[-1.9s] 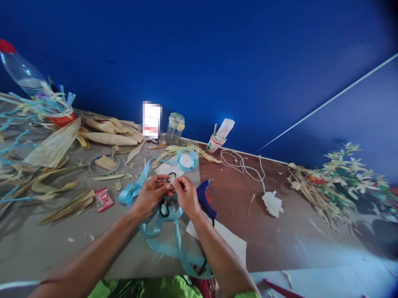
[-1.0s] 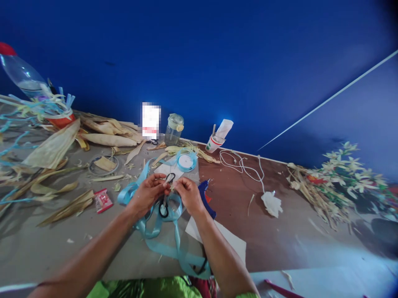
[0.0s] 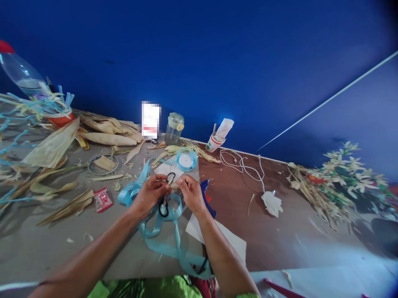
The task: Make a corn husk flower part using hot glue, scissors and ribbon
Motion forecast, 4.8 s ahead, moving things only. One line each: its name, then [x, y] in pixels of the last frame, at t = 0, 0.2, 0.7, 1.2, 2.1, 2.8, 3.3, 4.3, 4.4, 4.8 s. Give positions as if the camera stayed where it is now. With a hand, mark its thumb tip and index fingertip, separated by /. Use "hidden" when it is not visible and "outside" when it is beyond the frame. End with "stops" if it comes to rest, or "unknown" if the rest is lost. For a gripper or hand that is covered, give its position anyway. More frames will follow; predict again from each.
left hand: [172, 185]/[167, 179] [172, 185]/[167, 178] [172, 185]/[166, 176] [173, 186]/[168, 177] [174, 188]/[172, 187] [175, 188]/[174, 187] [173, 188]/[172, 188] [175, 190]/[172, 190] stops

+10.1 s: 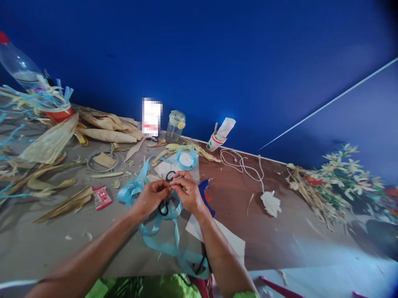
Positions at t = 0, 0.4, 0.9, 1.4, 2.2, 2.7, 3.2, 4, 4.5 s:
left hand: [175, 188]/[172, 193] [175, 187]/[174, 190] [175, 187]/[174, 191] [173, 184]/[171, 189] [174, 186]/[171, 190] [175, 188]/[175, 189] [175, 187]/[172, 190] [171, 183]/[169, 186] [161, 175]/[159, 178]
right hand: [175, 186]/[169, 186] [175, 184]/[172, 186] [175, 184]/[172, 186] [183, 177]/[182, 173] [172, 184]/[172, 187] [173, 182]/[174, 186] [172, 184]/[172, 187] [177, 181]/[178, 174] [203, 200]/[206, 190]

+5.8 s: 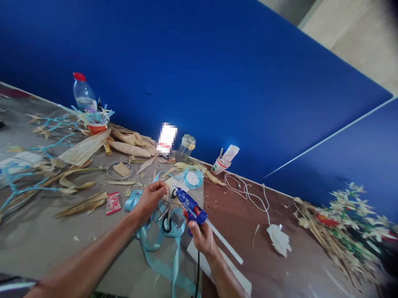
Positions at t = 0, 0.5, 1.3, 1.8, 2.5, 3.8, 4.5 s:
blue hot glue gun: [191, 207] [188, 207] [184, 208] [184, 208] [184, 208] [204, 202] [208, 200]
left hand: [169, 188]/[167, 192] [169, 191]/[169, 193] [169, 191]/[170, 192] [169, 191]/[169, 192] [169, 191]/[169, 192] [171, 187]/[167, 192] [179, 195]/[173, 200]

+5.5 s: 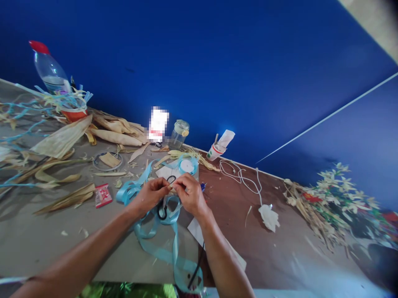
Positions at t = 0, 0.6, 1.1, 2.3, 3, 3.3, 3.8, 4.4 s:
right hand: [175, 184]/[173, 188] [175, 183]/[176, 191] [176, 182]/[178, 192] [178, 181]/[177, 184] [175, 185]/[172, 188] [175, 184]/[175, 189] [183, 180]/[179, 187] [197, 173]/[196, 173]

